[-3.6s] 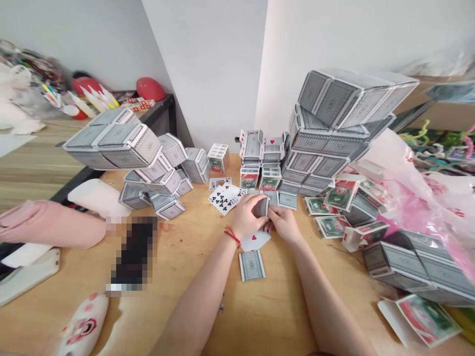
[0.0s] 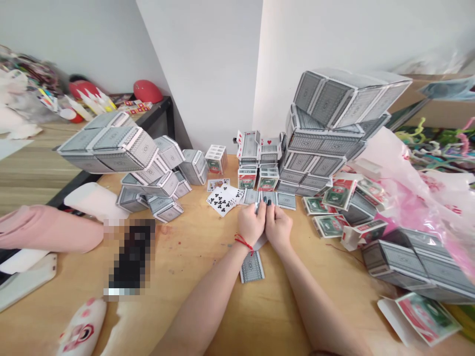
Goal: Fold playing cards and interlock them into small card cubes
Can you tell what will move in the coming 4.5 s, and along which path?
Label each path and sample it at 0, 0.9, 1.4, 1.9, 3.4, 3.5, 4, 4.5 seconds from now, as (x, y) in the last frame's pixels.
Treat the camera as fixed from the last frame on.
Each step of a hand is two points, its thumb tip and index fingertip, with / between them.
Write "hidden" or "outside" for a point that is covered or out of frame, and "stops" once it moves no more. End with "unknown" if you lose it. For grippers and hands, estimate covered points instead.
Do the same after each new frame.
folded grey-backed playing cards: (263, 206) (264, 212) (263, 213) (265, 212) (276, 203) (276, 202) (280, 203) (284, 202)
nine of clubs card: (220, 203) (220, 203) (220, 203) (220, 203) (227, 196) (227, 196) (236, 199) (236, 198)
left hand: (263, 203)/(260, 219) (267, 205)/(263, 211) (264, 204)/(264, 211) (261, 201)/(263, 207) (237, 206)/(226, 189) (238, 205)/(228, 188) (245, 204)/(232, 187) (244, 201)/(232, 188)
right hand: (270, 206)/(267, 221) (275, 205)/(273, 218) (273, 205)/(272, 218) (275, 204)/(272, 217) (283, 205)/(290, 197) (282, 206)/(288, 198) (279, 207)/(282, 199) (276, 207)/(275, 201)

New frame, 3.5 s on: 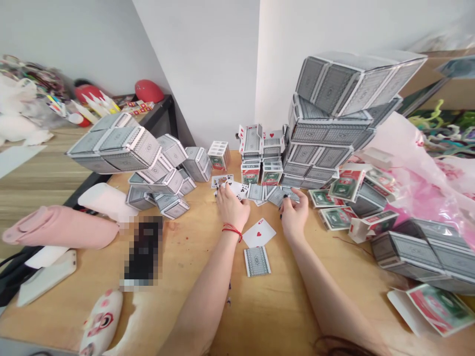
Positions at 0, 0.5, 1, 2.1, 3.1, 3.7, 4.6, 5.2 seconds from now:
folded grey-backed playing cards: (280, 196) (284, 196) (290, 193) stops
nine of clubs card: (231, 191) (240, 194) (240, 193) (273, 198) (260, 208) (264, 203) (263, 200) (264, 197)
black clubs playing card: hidden hidden hidden (242, 191) (236, 195) (253, 190) (260, 192) (255, 190)
left hand: (242, 200)/(232, 183) (249, 199)/(236, 183) (248, 196)/(236, 183) (247, 197)/(235, 188) (222, 186)/(223, 185) (238, 185)/(240, 181) (260, 197)/(259, 197) (256, 194)/(255, 187)
right hand: (287, 200)/(293, 191) (284, 200)/(286, 193) (280, 200)/(279, 195) (277, 196)/(273, 198) (263, 203)/(259, 202) (268, 200)/(266, 197) (264, 202)/(265, 201) (273, 197)/(275, 202)

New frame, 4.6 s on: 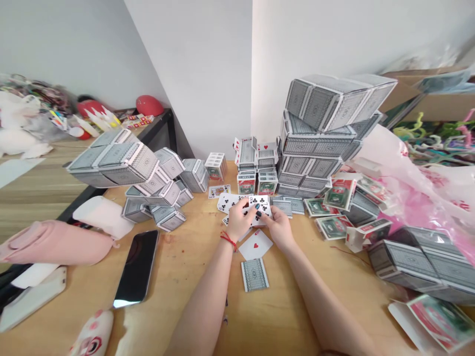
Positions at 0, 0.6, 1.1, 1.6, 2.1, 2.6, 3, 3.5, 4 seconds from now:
left hand: (257, 208)/(256, 207) (252, 205)/(251, 198) (257, 208)/(256, 205) (253, 205)/(253, 199) (253, 206)/(251, 207) stops
right hand: (261, 213)/(262, 212) (269, 208)/(272, 212) (267, 207)/(268, 210) (268, 207)/(269, 213) (269, 208)/(267, 206) (267, 208)/(266, 205) stops

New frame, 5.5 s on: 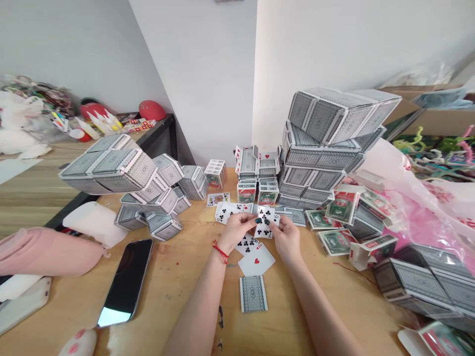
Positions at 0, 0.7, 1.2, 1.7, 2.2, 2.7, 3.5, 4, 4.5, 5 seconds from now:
left hand: (260, 220)/(262, 219) (259, 218)/(258, 223) (254, 215)/(251, 224) (256, 214)/(249, 230) (254, 214)/(251, 227) (250, 214)/(249, 224) (253, 220)/(258, 217) (257, 223)/(264, 216) (256, 225)/(265, 217) (258, 226)/(266, 221)
right hand: (269, 221)/(270, 219) (268, 222)/(271, 222) (262, 224)/(264, 225) (262, 225)/(266, 226) (263, 223)/(264, 224) (265, 223)/(257, 216) (267, 220)/(262, 219) (271, 221)/(271, 210) (272, 221)/(270, 214) (276, 219)/(272, 215)

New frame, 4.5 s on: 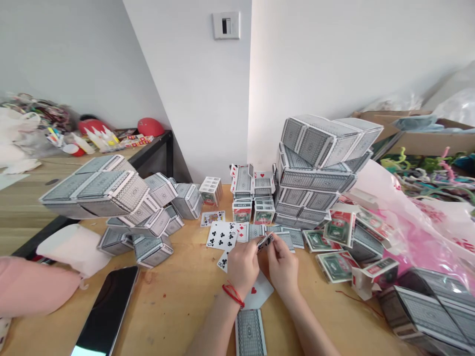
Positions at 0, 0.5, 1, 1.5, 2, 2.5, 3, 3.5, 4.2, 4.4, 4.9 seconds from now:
left hand: (253, 249)/(262, 239) (255, 250)/(264, 244) (252, 245)/(257, 243) (260, 250)/(267, 251) (259, 248)/(266, 248) (258, 248)/(265, 249) (262, 249)/(270, 244) (268, 254)/(277, 244) (255, 245)/(257, 258) (259, 246)/(259, 260) (252, 239)/(244, 252)

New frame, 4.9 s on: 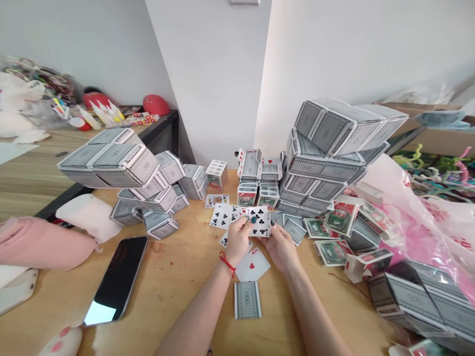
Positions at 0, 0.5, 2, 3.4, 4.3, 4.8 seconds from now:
nine of clubs card: (258, 222) (257, 223) (262, 225) (264, 232) (263, 236) (254, 234)
left hand: (254, 221)/(245, 232) (254, 221)/(246, 234) (254, 220)/(258, 214) (256, 225)/(257, 222) stops
right hand: (273, 224)/(265, 225) (268, 227)/(255, 226) (263, 229)/(269, 211) (271, 227)/(270, 223) (269, 228)/(268, 226) (268, 223)/(262, 222)

